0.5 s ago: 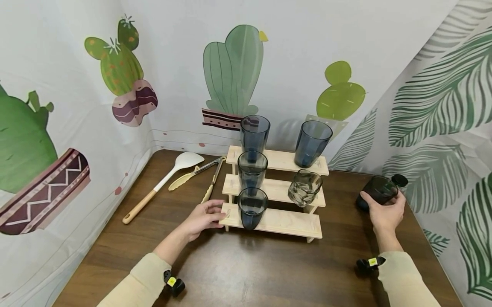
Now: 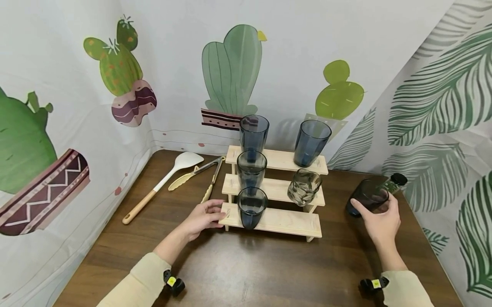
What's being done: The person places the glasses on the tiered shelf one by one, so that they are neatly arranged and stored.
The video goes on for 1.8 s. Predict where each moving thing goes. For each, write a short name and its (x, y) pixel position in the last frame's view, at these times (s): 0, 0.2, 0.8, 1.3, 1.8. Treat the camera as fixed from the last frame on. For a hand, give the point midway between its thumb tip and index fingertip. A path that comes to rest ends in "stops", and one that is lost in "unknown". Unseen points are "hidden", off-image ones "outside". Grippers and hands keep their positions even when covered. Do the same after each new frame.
dark smoky drinking glass: (367, 197) (362, 200) (336, 213) (311, 214) (307, 215)
right hand: (371, 196) (365, 198) (339, 213) (312, 216) (308, 216)

